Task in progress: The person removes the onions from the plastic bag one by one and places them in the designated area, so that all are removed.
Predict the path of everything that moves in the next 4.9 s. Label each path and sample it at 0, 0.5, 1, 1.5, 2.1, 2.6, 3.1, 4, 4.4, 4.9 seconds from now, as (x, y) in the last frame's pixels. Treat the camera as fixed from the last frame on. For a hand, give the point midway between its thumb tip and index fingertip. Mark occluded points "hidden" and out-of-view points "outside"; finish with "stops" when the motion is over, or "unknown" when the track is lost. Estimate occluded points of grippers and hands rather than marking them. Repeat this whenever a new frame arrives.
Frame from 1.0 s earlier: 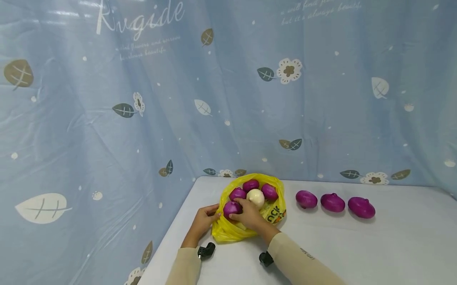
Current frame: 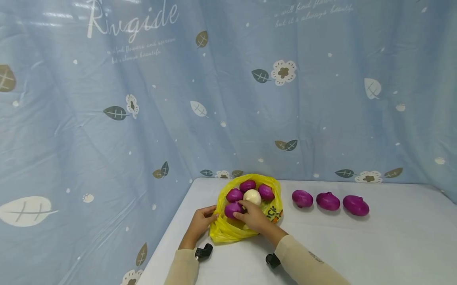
purple onion: (233, 211) (240, 213) (252, 210) (264, 207) (288, 206) (307, 205) (325, 203) (360, 201) (375, 203) (387, 207)
right hand: (234, 209) (240, 210) (253, 207) (267, 205) (290, 204) (310, 204) (329, 202) (369, 200) (384, 201) (396, 204)

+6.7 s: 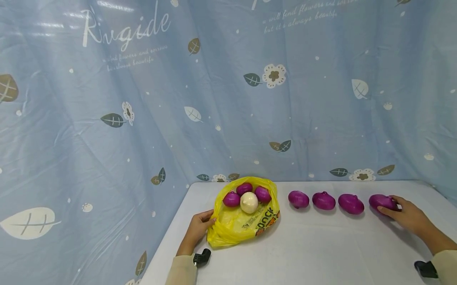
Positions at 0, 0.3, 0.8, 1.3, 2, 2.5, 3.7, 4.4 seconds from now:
right hand: (389, 205) (389, 204) (389, 204) (393, 203) (371, 196) (340, 196) (281, 200) (261, 205)

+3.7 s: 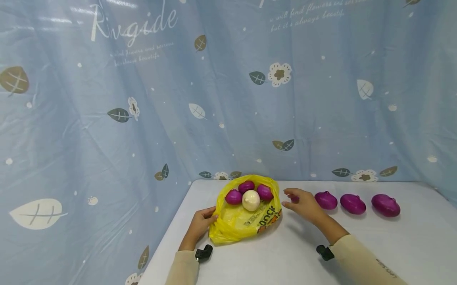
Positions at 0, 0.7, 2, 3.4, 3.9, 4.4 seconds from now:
white onion: (251, 200) (251, 200) (249, 201) (249, 206) (258, 205) (268, 208)
right hand: (283, 198) (263, 203) (246, 201) (249, 205) (258, 206) (270, 209)

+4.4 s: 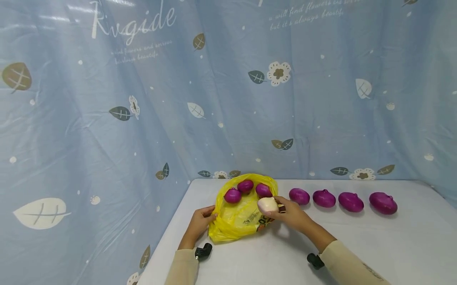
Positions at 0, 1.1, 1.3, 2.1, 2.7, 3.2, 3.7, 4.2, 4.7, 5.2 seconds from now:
white onion: (268, 207) (287, 214) (290, 216) (300, 223) stops
right hand: (269, 208) (290, 215) (294, 217) (303, 226) (303, 224) (304, 223) (303, 222) (295, 214) (285, 205) (273, 199)

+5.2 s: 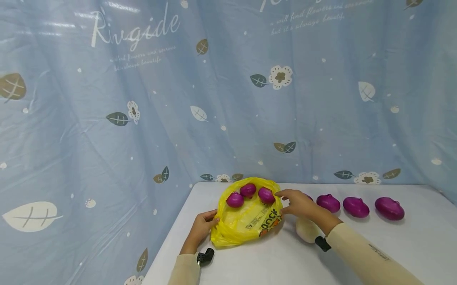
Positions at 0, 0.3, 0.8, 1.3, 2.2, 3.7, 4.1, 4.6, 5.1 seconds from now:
purple onion: (266, 196) (266, 196) (266, 194) (264, 195) (259, 201) (261, 208) (265, 208) (271, 208) (276, 208)
right hand: (277, 205) (271, 203) (263, 201) (261, 201) (256, 204) (259, 209) (263, 209) (269, 209) (275, 210)

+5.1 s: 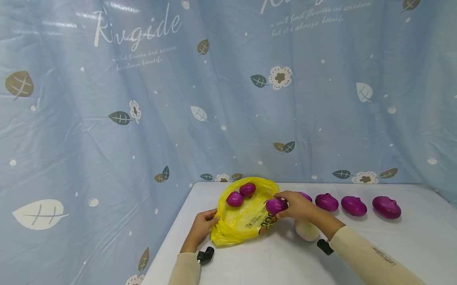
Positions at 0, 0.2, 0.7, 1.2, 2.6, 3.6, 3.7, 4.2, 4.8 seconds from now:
purple onion: (276, 207) (279, 207) (289, 207) (300, 206) (330, 217) (338, 228) stops
right hand: (275, 209) (278, 209) (287, 208) (298, 207) (329, 219) (339, 230) stops

